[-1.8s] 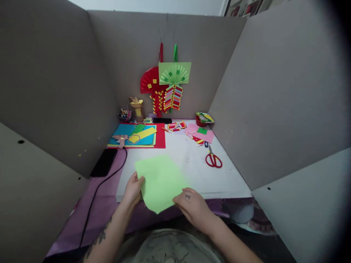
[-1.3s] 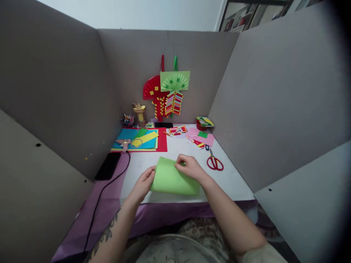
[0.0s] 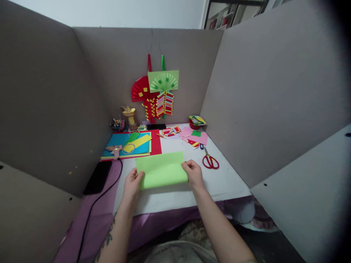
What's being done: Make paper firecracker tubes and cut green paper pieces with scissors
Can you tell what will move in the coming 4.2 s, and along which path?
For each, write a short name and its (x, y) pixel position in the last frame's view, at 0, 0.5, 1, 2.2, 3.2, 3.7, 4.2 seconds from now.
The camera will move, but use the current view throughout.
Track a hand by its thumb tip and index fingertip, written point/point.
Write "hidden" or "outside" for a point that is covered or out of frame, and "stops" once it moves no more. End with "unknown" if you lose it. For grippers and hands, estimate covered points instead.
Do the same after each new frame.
light green paper sheet: (161, 171) (161, 173) (162, 174) (164, 181) (162, 182) (153, 177) (154, 178)
left hand: (144, 172)/(143, 168) (143, 173)/(142, 169) (144, 176)/(143, 172) (140, 170)/(139, 170) (137, 171)/(138, 172) (129, 168)/(130, 169) (129, 170)/(130, 171)
right hand: (183, 163)/(185, 168) (184, 164)/(187, 165) (184, 160)/(185, 165) (183, 165)/(185, 170) (181, 166)/(183, 171) (171, 159)/(173, 164) (173, 160)/(174, 165)

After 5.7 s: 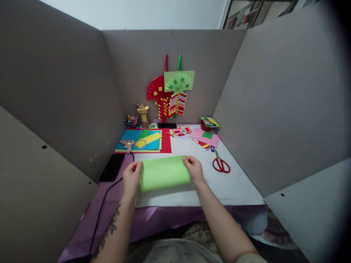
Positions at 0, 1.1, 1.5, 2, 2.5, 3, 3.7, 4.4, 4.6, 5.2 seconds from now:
light green paper sheet: (164, 174) (164, 174) (164, 174) (166, 174) (163, 170) (166, 165) (170, 168) (169, 166) (170, 168) (175, 161)
left hand: (141, 163)/(142, 165) (141, 164)/(142, 165) (142, 164)/(142, 165) (142, 164)/(143, 165) (143, 160)/(144, 163) (143, 160)/(142, 161) (166, 159)/(166, 154) (178, 180)/(173, 168) (168, 169)/(168, 169) (153, 160)/(152, 156)
right hand: (184, 159)/(184, 162) (184, 159)/(184, 163) (184, 159)/(184, 163) (185, 159)/(185, 163) (179, 157)/(179, 161) (181, 158)/(180, 158) (180, 158)/(180, 160) (181, 158)/(181, 161) (181, 156)/(181, 159) (196, 160)/(197, 164)

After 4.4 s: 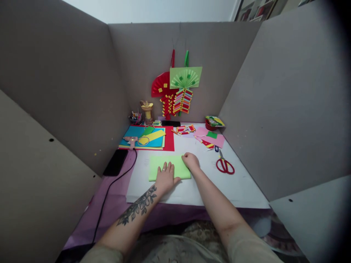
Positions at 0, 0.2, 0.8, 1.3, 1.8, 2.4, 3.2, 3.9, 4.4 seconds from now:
light green paper sheet: (171, 164) (172, 166) (178, 159) (182, 168) (181, 169) (180, 170) (179, 170) (175, 170) (167, 167)
left hand: (180, 178)/(175, 166) (171, 166)/(170, 167) (156, 157)/(155, 153) (162, 157)/(163, 157) (159, 155)/(160, 156) (157, 156)/(150, 156) (156, 157)/(149, 157) (152, 157)/(145, 157) (148, 157)/(143, 158)
right hand: (184, 157)/(184, 159) (184, 154)/(184, 157) (200, 160)/(201, 164) (204, 160)/(206, 164) (203, 160)/(205, 165) (203, 161)/(205, 166) (202, 162)/(204, 166) (199, 160)/(201, 166) (184, 156)/(185, 161)

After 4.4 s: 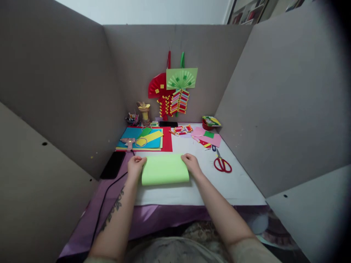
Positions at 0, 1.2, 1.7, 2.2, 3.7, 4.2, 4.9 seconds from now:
light green paper sheet: (165, 169) (162, 166) (164, 166) (166, 168) (154, 166) stops
right hand: (182, 157)/(183, 162) (170, 160)/(169, 155) (165, 196)/(163, 177) (138, 204)/(140, 180) (168, 186)/(174, 170) (148, 197)/(152, 176) (167, 179)/(171, 166)

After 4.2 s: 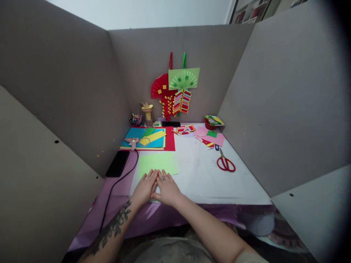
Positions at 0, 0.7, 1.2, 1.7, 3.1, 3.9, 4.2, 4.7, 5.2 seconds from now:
light green paper sheet: (157, 163) (159, 165) (158, 164) (157, 164) (159, 164) (162, 163) (165, 163) (160, 164) (162, 165)
left hand: (154, 182)/(157, 172) (146, 188)/(144, 181) (145, 188)/(145, 180) (178, 164)/(176, 156) (141, 150)/(132, 147) (155, 172)/(151, 161) (149, 170)/(148, 162) (151, 166)/(148, 158) (157, 165)/(153, 156)
right hand: (152, 194)/(155, 174) (170, 177)/(174, 165) (161, 169)/(164, 159) (175, 167)/(178, 156) (172, 162)/(174, 153) (173, 162)/(175, 153) (150, 166)/(150, 157) (166, 165)/(168, 156) (170, 166)/(172, 157)

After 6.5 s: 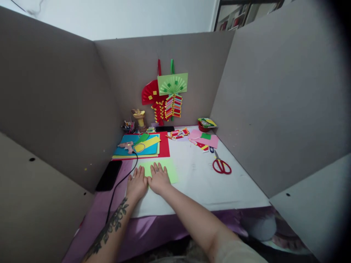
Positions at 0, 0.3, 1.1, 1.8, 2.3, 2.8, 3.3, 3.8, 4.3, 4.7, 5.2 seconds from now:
light green paper sheet: (161, 168) (156, 173) stops
red-handled scissors: (220, 164) (220, 164) (218, 166) (212, 162) (174, 183) (191, 186) (199, 182) (197, 182) (195, 182) (194, 182) (190, 179)
left hand: (145, 177)/(143, 168) (144, 177)/(142, 168) (144, 177)/(141, 168) (164, 177)/(160, 168) (174, 183)/(175, 186) (189, 197)/(191, 197) (173, 173)/(173, 166) (172, 174)/(174, 169) (172, 176)/(176, 172) stops
right hand: (149, 177)/(152, 165) (166, 171)/(168, 161) (212, 159)/(218, 157) (210, 172)/(210, 173) (186, 181)/(185, 187) (188, 188)/(185, 190) (198, 189)/(197, 191) (198, 192)/(194, 185) (198, 192)/(193, 186) (197, 191)/(192, 187) (192, 188)/(187, 184)

